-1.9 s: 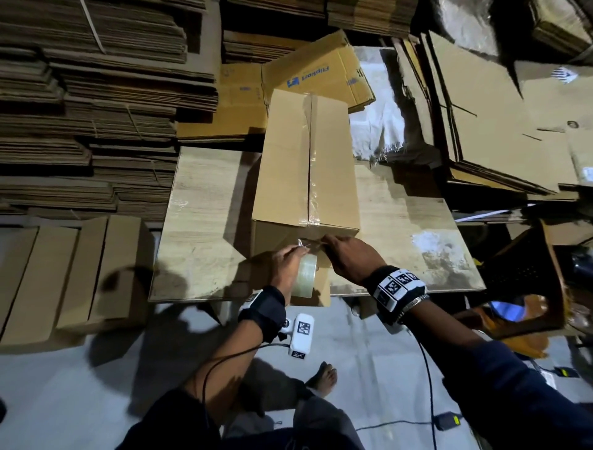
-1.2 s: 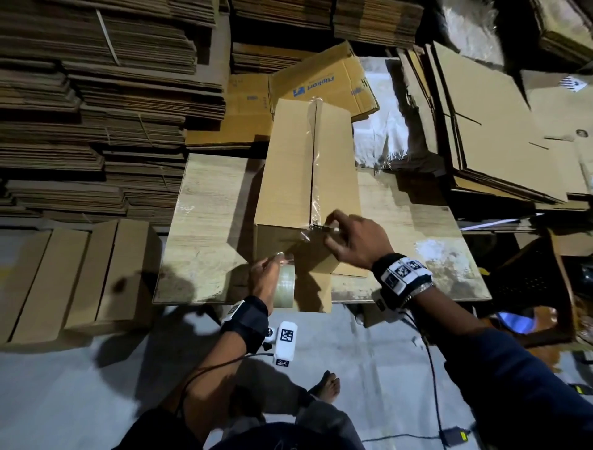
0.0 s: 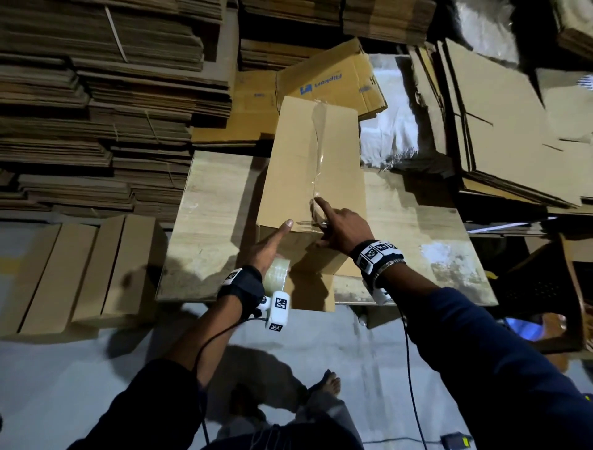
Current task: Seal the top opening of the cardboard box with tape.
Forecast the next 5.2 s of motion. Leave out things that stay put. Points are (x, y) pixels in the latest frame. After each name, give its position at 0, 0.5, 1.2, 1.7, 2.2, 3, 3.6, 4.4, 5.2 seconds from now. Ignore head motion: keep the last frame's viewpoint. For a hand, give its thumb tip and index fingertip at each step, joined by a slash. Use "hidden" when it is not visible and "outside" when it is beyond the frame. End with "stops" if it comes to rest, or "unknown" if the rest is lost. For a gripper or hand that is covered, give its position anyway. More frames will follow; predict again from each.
roll of clear tape: (276, 276) (267, 288) (264, 282) (284, 264) (281, 229) (237, 226) (239, 231) (237, 231) hidden
small knife: (312, 224) (311, 189) (318, 193) (326, 192) stops
left hand: (296, 217)/(290, 232) (284, 240)/(279, 259) (285, 250)/(283, 263) (311, 266)/(303, 250) (307, 233)/(287, 222) (258, 212)/(228, 220) (256, 214)/(234, 229) (252, 215)/(224, 227) (299, 219)/(260, 196)
right hand: (316, 246)/(320, 197) (317, 197)/(319, 178) (304, 244)/(307, 203) (307, 244)/(304, 238) (362, 222)/(362, 224) (362, 243)/(361, 244) (297, 209)/(297, 201) (301, 233)/(303, 208) (330, 233)/(344, 218)

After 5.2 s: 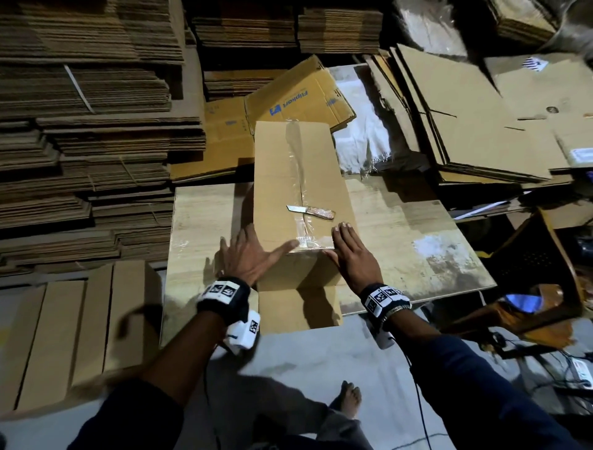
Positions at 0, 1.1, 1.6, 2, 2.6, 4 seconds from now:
roll of clear tape: hidden (277, 280) (272, 273) (262, 280) (259, 277) (255, 274)
small knife: (311, 212) (311, 212) (322, 204) (298, 209) (280, 257) (299, 236)
left hand: (293, 243)/(251, 225) (290, 248)/(283, 250) (274, 264)/(272, 263) (278, 260)/(279, 257) (275, 256)/(273, 264) (267, 252)/(270, 259)
right hand: (326, 250)/(336, 231) (372, 216)/(374, 221) (329, 212)/(326, 209) (307, 224)/(305, 218) (292, 276)/(291, 272) (285, 240)/(310, 235)

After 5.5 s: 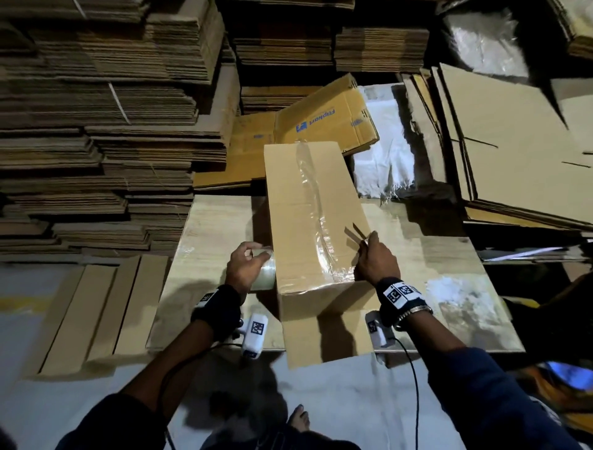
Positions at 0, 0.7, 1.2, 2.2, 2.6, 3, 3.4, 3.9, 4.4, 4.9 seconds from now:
long brown cardboard box: (315, 232) (318, 263) (324, 262) (325, 264) (322, 261) (327, 258) stops
roll of clear tape: (263, 270) (259, 275) (252, 210) (255, 198) (254, 197) (254, 199) (254, 178) (265, 164) (258, 148) (254, 154)
small knife: (361, 236) (361, 226) hidden hidden (353, 214) stops
left hand: (270, 252)/(263, 250) (269, 259)/(261, 256) (275, 198)/(250, 196) (277, 201)/(255, 191) (277, 197)/(255, 191) (276, 199)/(253, 193) (269, 180)/(260, 171) (277, 165)/(275, 146) (270, 145)/(260, 151) (268, 143)/(254, 154)
right hand: (362, 251)/(372, 242) (360, 245)/(373, 235) (319, 210)/(322, 194) (288, 167)/(288, 167) (291, 174)/(297, 175) (309, 231)/(314, 215) (285, 175)/(291, 177) (270, 150)/(272, 153) (283, 145)/(287, 146) (295, 141)/(298, 143)

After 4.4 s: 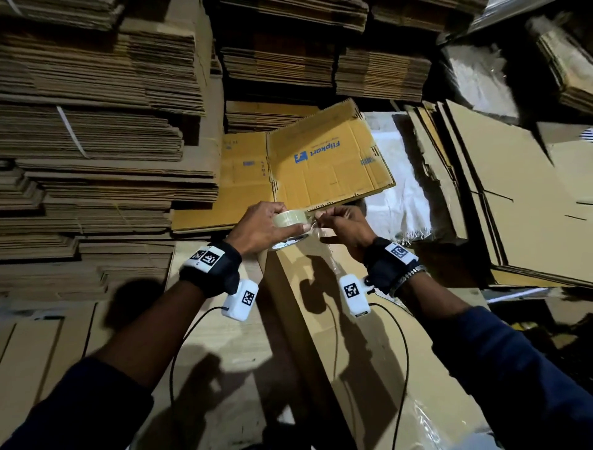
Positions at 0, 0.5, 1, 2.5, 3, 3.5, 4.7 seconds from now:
roll of clear tape: (290, 227) (277, 226) (243, 238) (251, 257) (255, 258) (255, 259) (256, 267)
left hand: (308, 228)/(290, 229) (299, 218)/(273, 223) (271, 229)/(243, 225) (266, 239)/(251, 246) (271, 237)/(250, 244) (269, 239)/(250, 243) (260, 251)/(255, 251)
right hand: (316, 217)/(324, 223) (327, 208)/(330, 211) (380, 199)/(381, 203) (273, 237)/(292, 218) (284, 229)/(314, 215) (310, 209)/(339, 207) (246, 232)/(252, 231)

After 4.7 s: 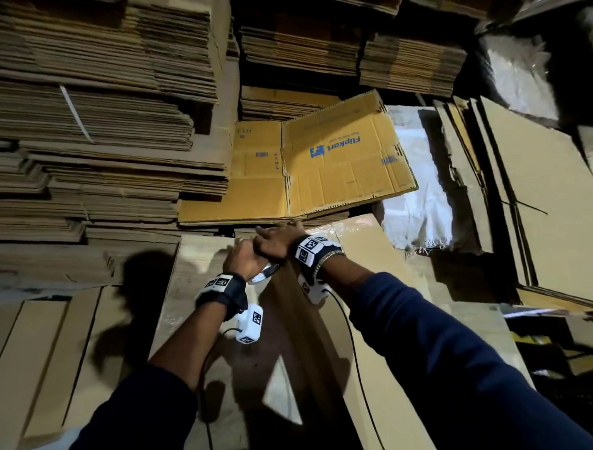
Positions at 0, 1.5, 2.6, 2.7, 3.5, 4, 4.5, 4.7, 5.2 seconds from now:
roll of clear tape: (263, 271) (249, 266) (234, 272) (238, 270) (290, 265) (552, 345) (514, 393) (496, 393) (522, 411)
small knife: hidden (277, 254) hidden hidden (333, 242) (514, 330) (540, 420) (516, 409) hidden
left hand: (268, 254)/(264, 253) (269, 247)/(269, 253) (242, 247)/(242, 251) (239, 245)/(242, 251) (295, 243)/(292, 248) (557, 330)/(552, 317) (535, 415)/(539, 415) (507, 421)/(518, 428) (562, 385)/(563, 366)
right hand: (255, 234)/(261, 232) (274, 267)/(287, 253) (279, 226)/(309, 223) (278, 232)/(305, 225) (325, 246)/(346, 240) (516, 341)/(518, 345) (551, 437)/(549, 428) (532, 424)/(537, 427) (532, 384)/(529, 392)

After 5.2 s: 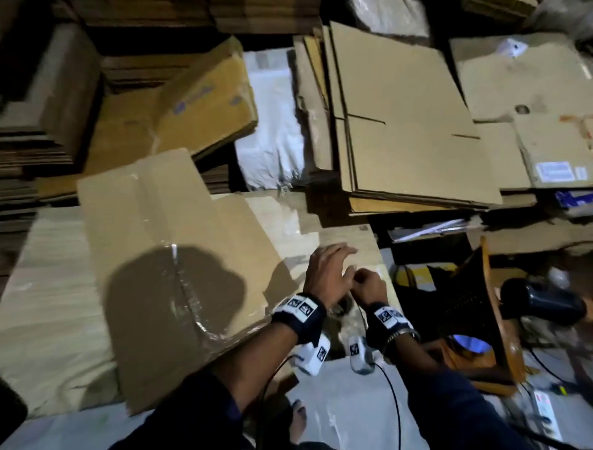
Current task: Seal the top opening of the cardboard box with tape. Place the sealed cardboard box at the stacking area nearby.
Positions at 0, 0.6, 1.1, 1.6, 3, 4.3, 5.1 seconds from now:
long brown cardboard box: (171, 274) (176, 277) (141, 251) (28, 158) (13, 156) (131, 254) (103, 263)
left hand: (351, 268)/(355, 252) (150, 227)/(95, 209) (111, 219)/(24, 177) (19, 207)/outside outside (113, 304)/(123, 287) (58, 332)/(27, 294)
right hand: (348, 278)/(351, 287) (156, 234)/(204, 204) (135, 217)/(189, 181) (87, 200)/(149, 146) (114, 243)/(156, 197) (190, 320)/(182, 307) (156, 286)/(195, 257)

